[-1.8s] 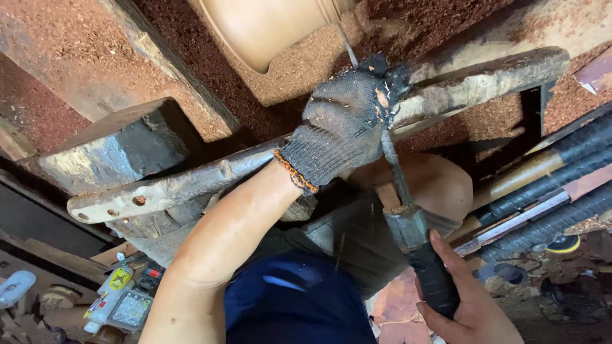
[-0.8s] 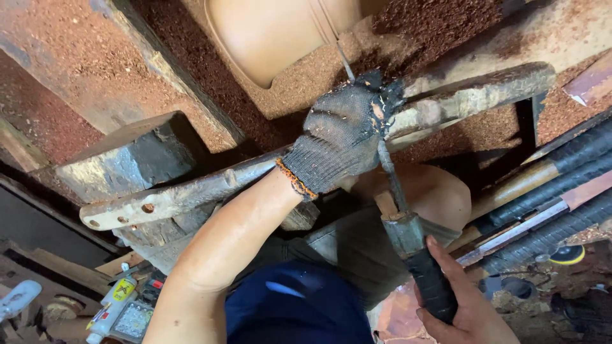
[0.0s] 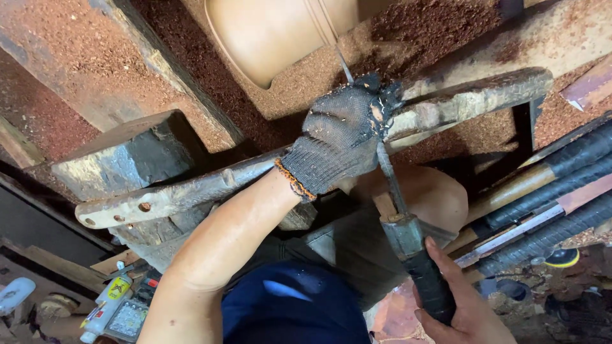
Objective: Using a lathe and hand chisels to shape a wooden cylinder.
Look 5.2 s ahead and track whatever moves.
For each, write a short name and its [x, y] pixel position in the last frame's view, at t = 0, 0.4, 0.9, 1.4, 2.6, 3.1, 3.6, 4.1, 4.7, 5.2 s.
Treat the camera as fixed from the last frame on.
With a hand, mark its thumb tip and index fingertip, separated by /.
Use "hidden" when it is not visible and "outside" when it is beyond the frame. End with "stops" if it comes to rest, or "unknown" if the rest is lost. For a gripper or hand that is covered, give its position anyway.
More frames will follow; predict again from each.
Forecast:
long turning chisel with black wrapped handle: [399, 201] [398, 199] [399, 199] [402, 200] [433, 217] [419, 197] [425, 192] stops
left hand: [372, 133]/[374, 122] [370, 133]/[373, 118] [365, 133]/[358, 116] [373, 127]/[377, 106] [361, 134]/[356, 131] [359, 115]/[362, 100] [361, 118]/[361, 107] [362, 121]/[363, 108] [362, 123]/[363, 109] [360, 121]/[364, 81]
right hand: [418, 312]/[432, 245] [422, 312]/[435, 246] [424, 312]/[435, 245] [425, 314]/[436, 246] [491, 285]/[483, 258] [477, 311]/[478, 240] [488, 309]/[491, 235] [487, 315]/[492, 240] [484, 312]/[487, 238] [487, 316]/[487, 243]

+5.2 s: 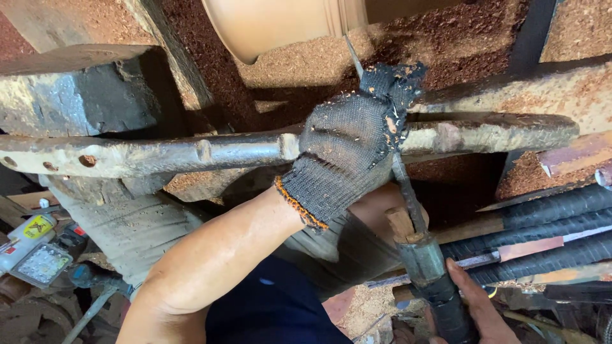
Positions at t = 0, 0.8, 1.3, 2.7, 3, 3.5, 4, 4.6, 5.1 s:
long turning chisel with black wrapped handle: [417, 220] [415, 218] [415, 218] [401, 235] [382, 237] [379, 225] [374, 221] stops
left hand: [384, 136]/[402, 92] [386, 142]/[396, 102] [389, 136]/[403, 97] [392, 145]/[397, 123] [395, 146]/[403, 129] [408, 136]/[399, 134] [397, 150]/[410, 128] [389, 155]/[408, 130] [392, 153]/[415, 129]
right hand: [434, 335]/[450, 269] [432, 339]/[449, 267] [428, 334]/[447, 265] [424, 325]/[416, 295] [377, 339]/[392, 285] [352, 330]/[394, 276] [348, 323]/[388, 272] [350, 319]/[393, 272] [349, 317]/[391, 269]

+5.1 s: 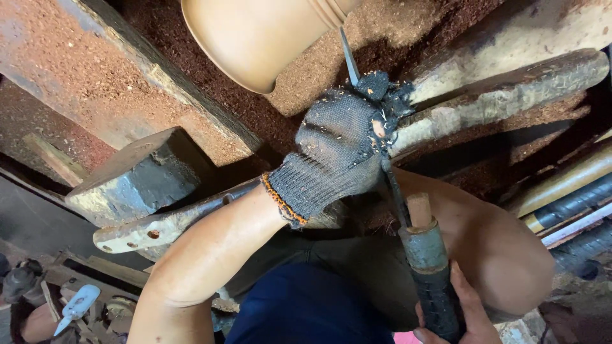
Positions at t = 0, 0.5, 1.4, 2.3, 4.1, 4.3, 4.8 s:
long turning chisel with black wrapped handle: [402, 212] [401, 211] [400, 211] [399, 211] hidden hidden [519, 182]
left hand: [379, 142]/[393, 111] [378, 132]/[383, 117] [373, 131]/[375, 120] [375, 131]/[388, 108] [321, 45]/[275, 18] [330, 51]/[283, 28] unknown

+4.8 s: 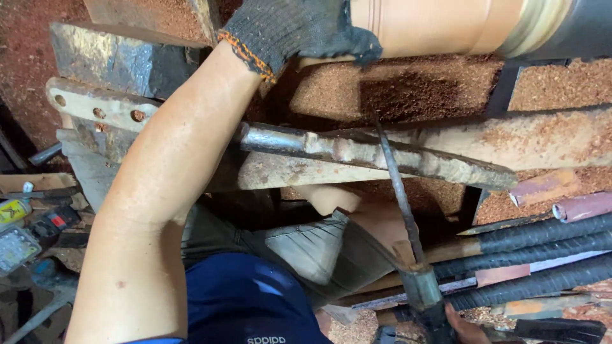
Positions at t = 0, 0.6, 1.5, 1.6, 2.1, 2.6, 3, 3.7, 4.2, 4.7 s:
long turning chisel with black wrapped handle: [417, 250] [408, 237] [392, 201] [392, 200] [393, 201] [393, 202] [391, 200] [387, 198] [379, 196] [369, 194]
right hand: [445, 307]/[439, 294] [446, 316]/[416, 319] [400, 328]/[424, 267] [402, 327]/[425, 266] [403, 326]/[424, 266] [403, 329]/[427, 271] [400, 326]/[424, 264] [384, 320]/[412, 264] [358, 302]/[390, 253] [335, 287]/[371, 242]

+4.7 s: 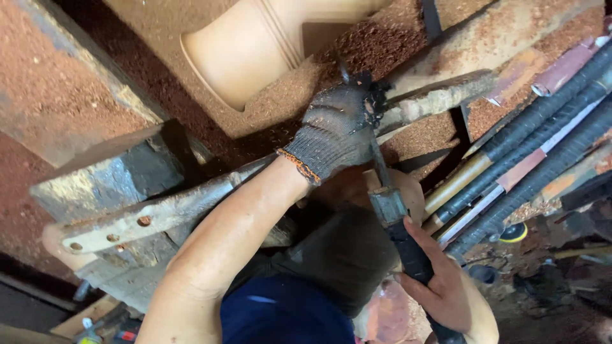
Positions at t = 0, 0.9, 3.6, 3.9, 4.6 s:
long turning chisel with black wrapped handle: [384, 182] [369, 189] [471, 202] [448, 216] [478, 202]
left hand: [369, 117]/[364, 114] [378, 127]/[384, 105] unknown
right hand: [401, 274]/[408, 219] [366, 275]/[382, 220] [464, 301]/[486, 244] [438, 310]/[460, 257] [486, 298]/[500, 245]

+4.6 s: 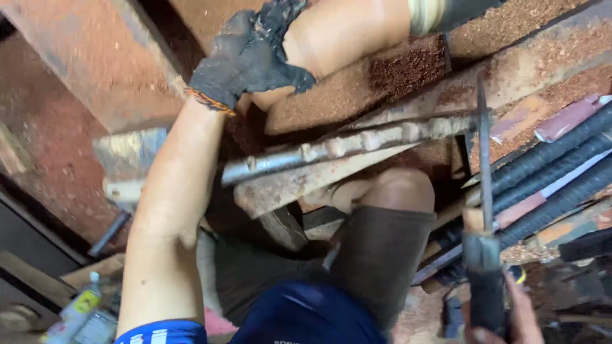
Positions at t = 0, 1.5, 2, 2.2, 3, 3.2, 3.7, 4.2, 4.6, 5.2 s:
long turning chisel with black wrapped handle: [487, 222] [418, 179] [400, 173] [397, 172] [385, 171] [384, 173] [382, 173] stops
left hand: [305, 90]/[294, 7] [371, 101]/[362, 86] [371, 99]/[380, 75] [383, 98]/[390, 84] [374, 94]/[376, 87] [371, 95]/[376, 85] [372, 96]/[382, 80] [367, 101]/[372, 88] [370, 93]/[380, 76] [373, 93]/[389, 68]
right hand: [475, 328]/[504, 274] [478, 268]/[461, 224] [412, 304]/[439, 234] [405, 300]/[434, 232] [390, 296]/[422, 231] [389, 295]/[417, 231] [380, 289]/[414, 231] [380, 292]/[413, 230] [379, 291]/[412, 232] [381, 286]/[411, 228]

